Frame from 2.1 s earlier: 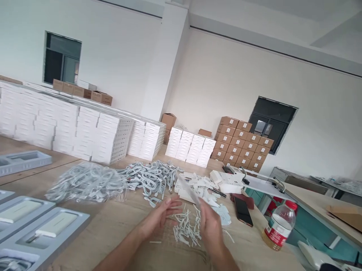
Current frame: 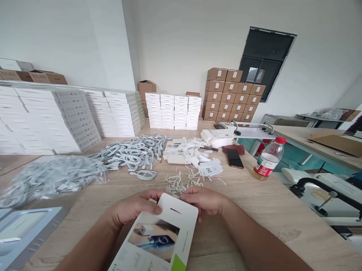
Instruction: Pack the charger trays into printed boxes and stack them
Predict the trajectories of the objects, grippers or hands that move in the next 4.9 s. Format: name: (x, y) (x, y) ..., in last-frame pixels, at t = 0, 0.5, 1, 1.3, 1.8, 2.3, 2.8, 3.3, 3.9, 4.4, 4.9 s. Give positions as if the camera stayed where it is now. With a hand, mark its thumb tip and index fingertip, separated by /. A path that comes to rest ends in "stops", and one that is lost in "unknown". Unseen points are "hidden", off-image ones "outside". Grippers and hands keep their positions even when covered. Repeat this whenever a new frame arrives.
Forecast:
white printed retail box with green stripe: (157, 241) (158, 243) (117, 216) (126, 221) (169, 242) (170, 247) (171, 248) (172, 249) (171, 250) (169, 242) (171, 235)
small white hang tab: (170, 220) (170, 220) (170, 220) (169, 220) (180, 192) (178, 202) (180, 205) (178, 208) (177, 207) (178, 202) (178, 190)
left hand: (162, 212)/(172, 203) (163, 215)/(172, 204) (121, 174)/(127, 160) (133, 173)/(134, 152) (173, 198)/(176, 204) (174, 201)/(173, 211) (175, 205)/(172, 214) (175, 205)/(172, 215) (175, 205)/(169, 216) (174, 203)/(173, 211) (173, 195)/(173, 197)
right hand: (178, 197)/(178, 206) (179, 214)/(176, 214) (177, 203)/(180, 201) (172, 225)/(174, 217) (182, 186)/(181, 186) (178, 195)/(172, 200) (182, 197)/(182, 205) (181, 198)/(178, 206) (180, 201)/(178, 210) (208, 184)/(201, 186) (185, 186)/(181, 189)

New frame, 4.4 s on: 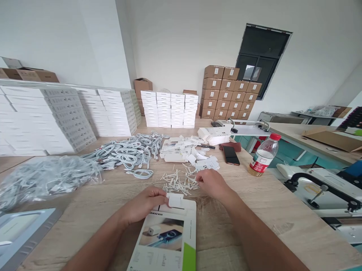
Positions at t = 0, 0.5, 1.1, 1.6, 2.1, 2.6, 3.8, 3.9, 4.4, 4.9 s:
white printed retail box with green stripe: (166, 239) (168, 233) (163, 226) (161, 224) (161, 225) (162, 224) (154, 208) (154, 208) (166, 194) (171, 194)
small white hang tab: (175, 200) (175, 188) hidden hidden hidden hidden hidden hidden hidden hidden
left hand: (171, 201)/(170, 209) (170, 193)/(170, 196) (164, 188)/(166, 185) (169, 187)/(167, 186) stops
right hand: (205, 181)/(198, 184) (182, 184)/(178, 187) (179, 188)/(177, 196) (178, 187)/(173, 182) (176, 194)/(174, 183) (177, 189)/(174, 185) (183, 176)/(182, 169) (179, 179)/(180, 178) (177, 180)/(174, 188) (184, 171)/(185, 159)

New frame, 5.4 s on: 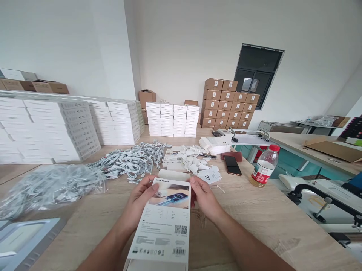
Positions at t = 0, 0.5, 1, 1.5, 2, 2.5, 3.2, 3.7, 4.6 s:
white printed retail box with green stripe: (165, 218) (160, 227) (162, 235) (163, 234) (160, 227) (156, 227) (163, 238) (161, 208) (158, 178)
small white hang tab: hidden hidden hidden hidden (179, 183) (175, 186) (182, 195) hidden hidden
small printed paper card: hidden hidden hidden hidden hidden hidden hidden (206, 176) (219, 166)
left hand: (160, 182)/(160, 180) (165, 189)/(165, 188) (167, 196)/(170, 192) (168, 196)/(170, 182) (163, 186)/(165, 182) (160, 184)/(161, 181) (167, 200)/(170, 193) unknown
right hand: (190, 178)/(187, 185) (186, 186)/(186, 186) (185, 188)/(185, 187) (181, 196)/(184, 198) (186, 186)/(181, 189) (186, 193)/(174, 186) (180, 197)/(181, 200) (197, 178)/(196, 176) (221, 162)/(220, 162)

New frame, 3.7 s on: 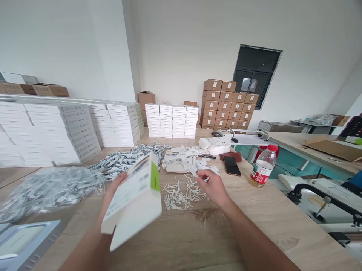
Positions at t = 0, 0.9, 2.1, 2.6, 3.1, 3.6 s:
white printed retail box with green stripe: (160, 209) (157, 180) hidden hidden (143, 181) (160, 173)
plastic tray with charger and cable: (23, 244) (23, 244) (23, 244) outside (149, 161) (190, 151)
small printed paper card: (205, 177) (218, 166) hidden hidden hidden hidden
right hand: (196, 179)/(195, 177) (219, 163)/(219, 163) outside/(8, 257) outside/(22, 258) (149, 168)/(159, 147) (192, 153)/(197, 142)

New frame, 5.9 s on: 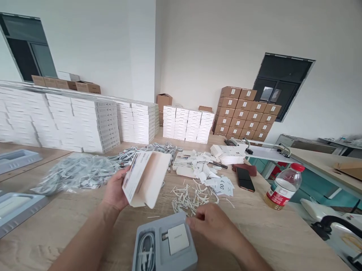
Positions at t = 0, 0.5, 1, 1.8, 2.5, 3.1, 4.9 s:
white printed retail box with green stripe: (147, 169) (151, 174) (147, 166) (164, 182) (174, 177) (180, 178) (165, 174)
plastic tray with charger and cable: (164, 245) (166, 246) (187, 197) (190, 194) (201, 176) (203, 174) (208, 174)
right hand: (190, 219)/(201, 227) (182, 267)/(176, 203) (195, 225)/(194, 182) (191, 214)/(194, 181) (205, 187)/(204, 174) (208, 183)/(203, 174) (225, 181)/(223, 186)

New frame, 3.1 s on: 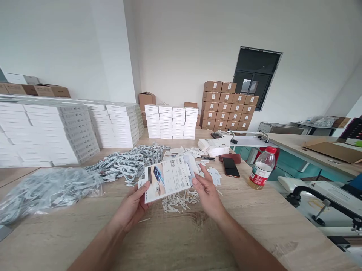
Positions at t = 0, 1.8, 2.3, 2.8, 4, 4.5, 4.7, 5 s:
white printed retail box with green stripe: (167, 178) (150, 177) (143, 184) (132, 195) (137, 197) (152, 208) (158, 212) (169, 221)
plastic tray with charger and cable: (188, 171) (193, 170) (155, 251) (153, 252) (167, 265) stops
left hand: (152, 182)/(155, 175) (138, 188)/(138, 163) unknown
right hand: (194, 178)/(190, 170) (211, 174)/(209, 179) (183, 229)/(189, 231) (180, 230)/(181, 235) (171, 219)/(163, 216) unknown

